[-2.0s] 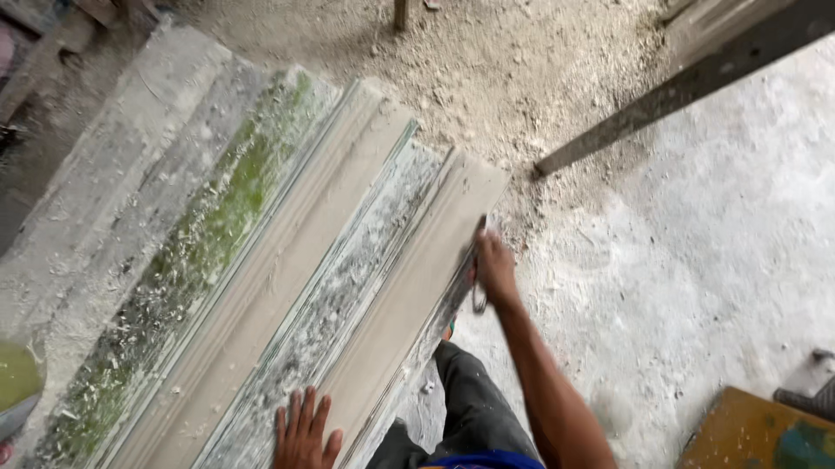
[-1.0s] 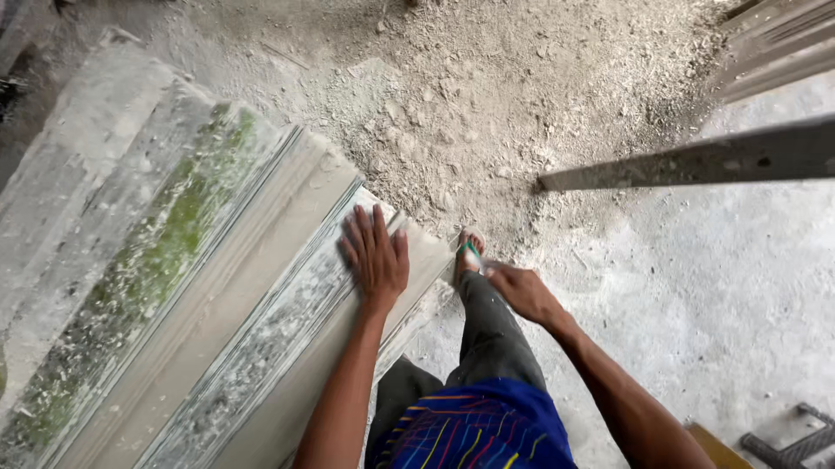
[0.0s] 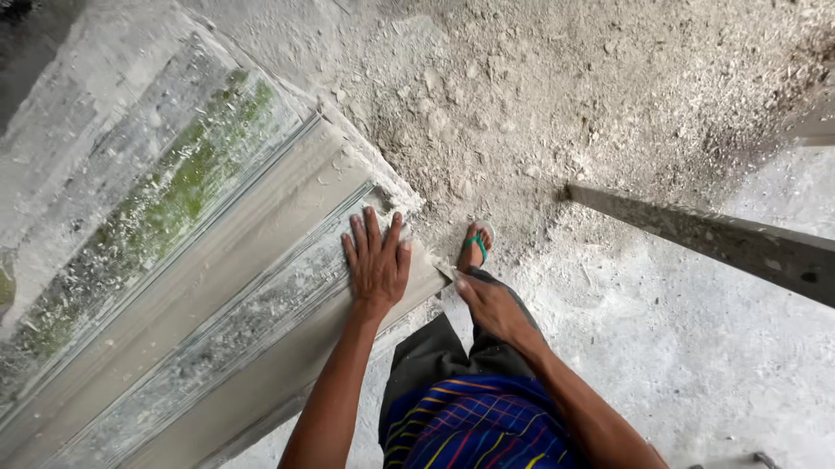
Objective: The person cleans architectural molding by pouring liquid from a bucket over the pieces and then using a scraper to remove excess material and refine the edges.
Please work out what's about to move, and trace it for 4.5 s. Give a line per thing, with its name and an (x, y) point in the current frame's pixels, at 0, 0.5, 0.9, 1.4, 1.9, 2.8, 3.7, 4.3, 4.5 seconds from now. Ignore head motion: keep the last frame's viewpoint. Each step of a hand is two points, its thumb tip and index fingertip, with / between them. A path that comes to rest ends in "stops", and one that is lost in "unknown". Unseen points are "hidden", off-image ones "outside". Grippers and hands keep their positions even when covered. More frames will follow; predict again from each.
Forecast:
metal hand scraper: (455, 280) (433, 258) (422, 251) (387, 273) (500, 211) (394, 295) (321, 303) (278, 347) (333, 294)
left hand: (408, 253)/(398, 222) (408, 251)/(402, 220) (405, 253)/(399, 222) (260, 355)/(234, 361) (238, 375)/(218, 372) (259, 372)/(234, 357) (232, 391)/(219, 367) stops
right hand: (457, 290)/(449, 286) (436, 273)/(436, 275) (425, 255)/(425, 255) (391, 294)/(374, 284) (492, 239)/(494, 216) (377, 271)/(390, 271) (323, 293)/(328, 291) (286, 330)/(307, 317) (334, 284)/(341, 283)

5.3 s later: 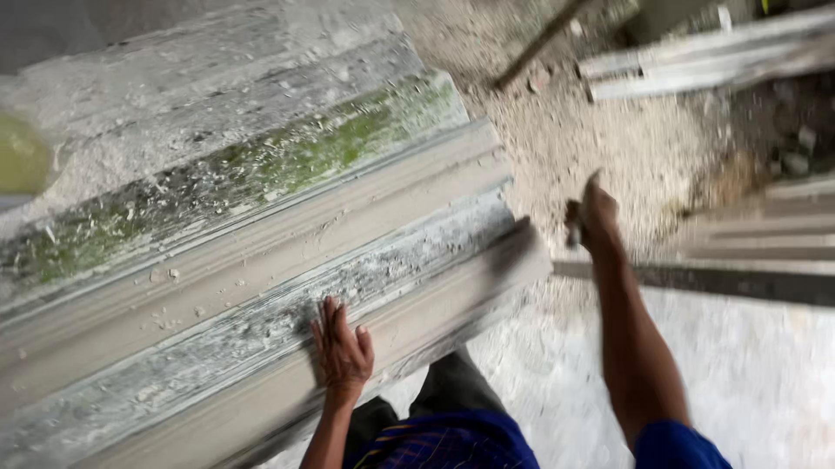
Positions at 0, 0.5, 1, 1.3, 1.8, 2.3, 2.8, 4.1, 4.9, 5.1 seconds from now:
metal hand scraper: (579, 215) (488, 244) (434, 279) (427, 288) (439, 283) (408, 293) (217, 391) (87, 451) outside outside
left hand: (362, 330)/(344, 308) (282, 364)/(244, 375) (236, 405)/(203, 429) (240, 401)/(207, 425) (237, 402)/(207, 421) (239, 400)/(210, 420) (244, 410)/(218, 423) outside outside outside
right hand: (587, 188)/(566, 203) (500, 262)/(484, 254) (447, 287)/(435, 280) (439, 306)/(425, 294) (460, 293)/(451, 290) (426, 308)/(413, 297) (231, 406)/(235, 383) outside/(113, 450) outside outside

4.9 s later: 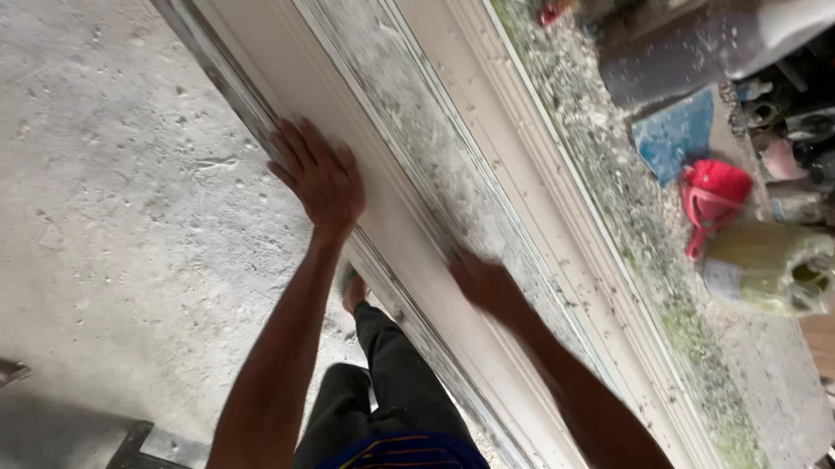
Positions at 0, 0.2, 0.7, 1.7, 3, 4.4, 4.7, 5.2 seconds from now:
metal hand scraper: (458, 257) (348, 79) (409, 183) outside outside outside outside outside
left hand: (342, 149)/(301, 124) (337, 151)/(301, 124) outside outside outside outside outside outside
right hand: (457, 274)/(452, 259) (342, 94)/(343, 98) (406, 199)/(408, 189) outside outside outside outside outside

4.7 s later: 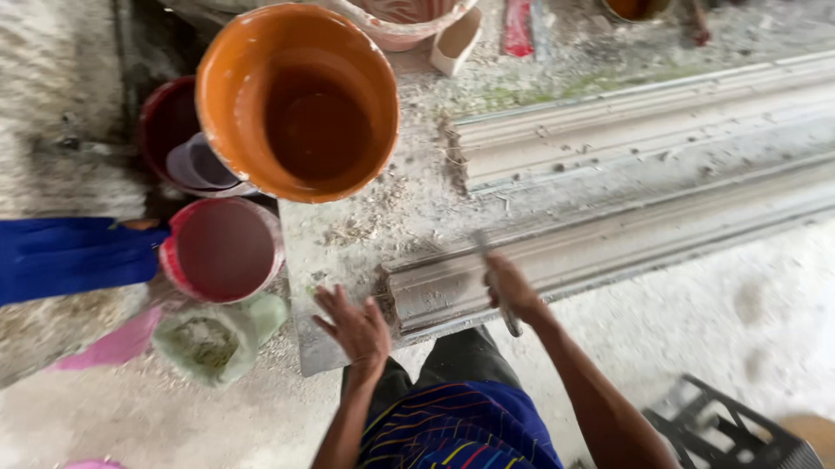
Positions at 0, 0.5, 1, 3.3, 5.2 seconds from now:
metal hand scraper: (496, 280) (422, 282) (548, 242) outside outside
left hand: (371, 302)/(338, 289) (325, 277)/(300, 255) (357, 288)/(340, 263) outside/(833, 109) unknown
right hand: (488, 265)/(478, 268) (440, 261)/(437, 263) (541, 235)/(548, 230) outside outside

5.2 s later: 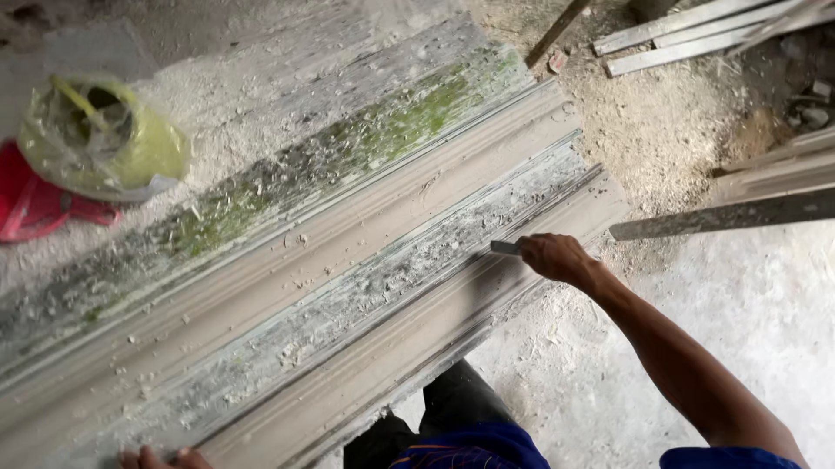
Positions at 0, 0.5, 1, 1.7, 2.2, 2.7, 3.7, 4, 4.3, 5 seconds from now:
metal hand scraper: (517, 249) (480, 252) (300, 362) outside outside outside outside outside outside outside
right hand: (526, 266)/(524, 263) (490, 259)/(503, 263) (323, 370)/(320, 368) outside outside outside outside outside outside outside

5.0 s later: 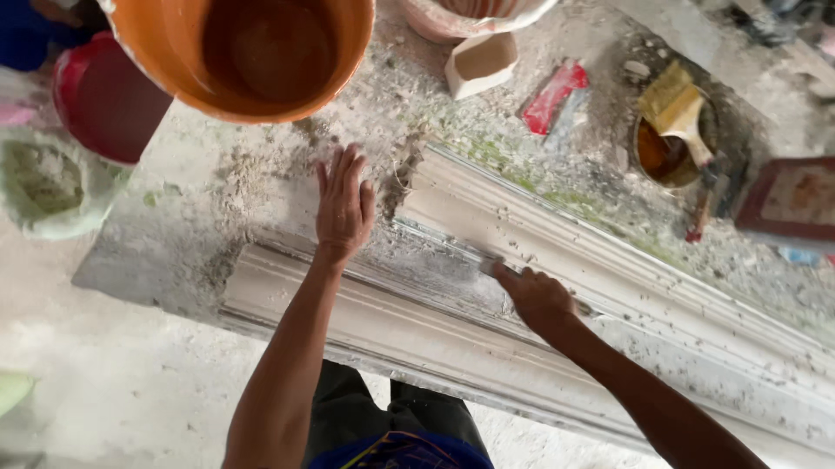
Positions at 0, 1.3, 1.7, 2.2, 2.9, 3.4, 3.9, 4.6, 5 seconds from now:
metal hand scraper: (509, 276) (457, 236) (510, 265) (541, 276) (459, 281) (511, 274) (411, 239) (534, 285) (747, 384)
left hand: (369, 189)/(367, 165) (369, 193)/(356, 161) (375, 194)/(363, 162) (375, 195)/(363, 162) (386, 180)/(390, 149) (408, 135)/(416, 98) (435, 165)/(445, 133) (542, 206)/(556, 180) (589, 265)/(591, 238)
right hand: (518, 289)/(498, 275) (454, 257)/(471, 260) (502, 279)/(523, 272) (537, 285)/(554, 298) (484, 275)/(468, 276) (522, 262)/(507, 269) (425, 242)/(420, 242) (541, 280)/(524, 286) (761, 384)/(742, 374)

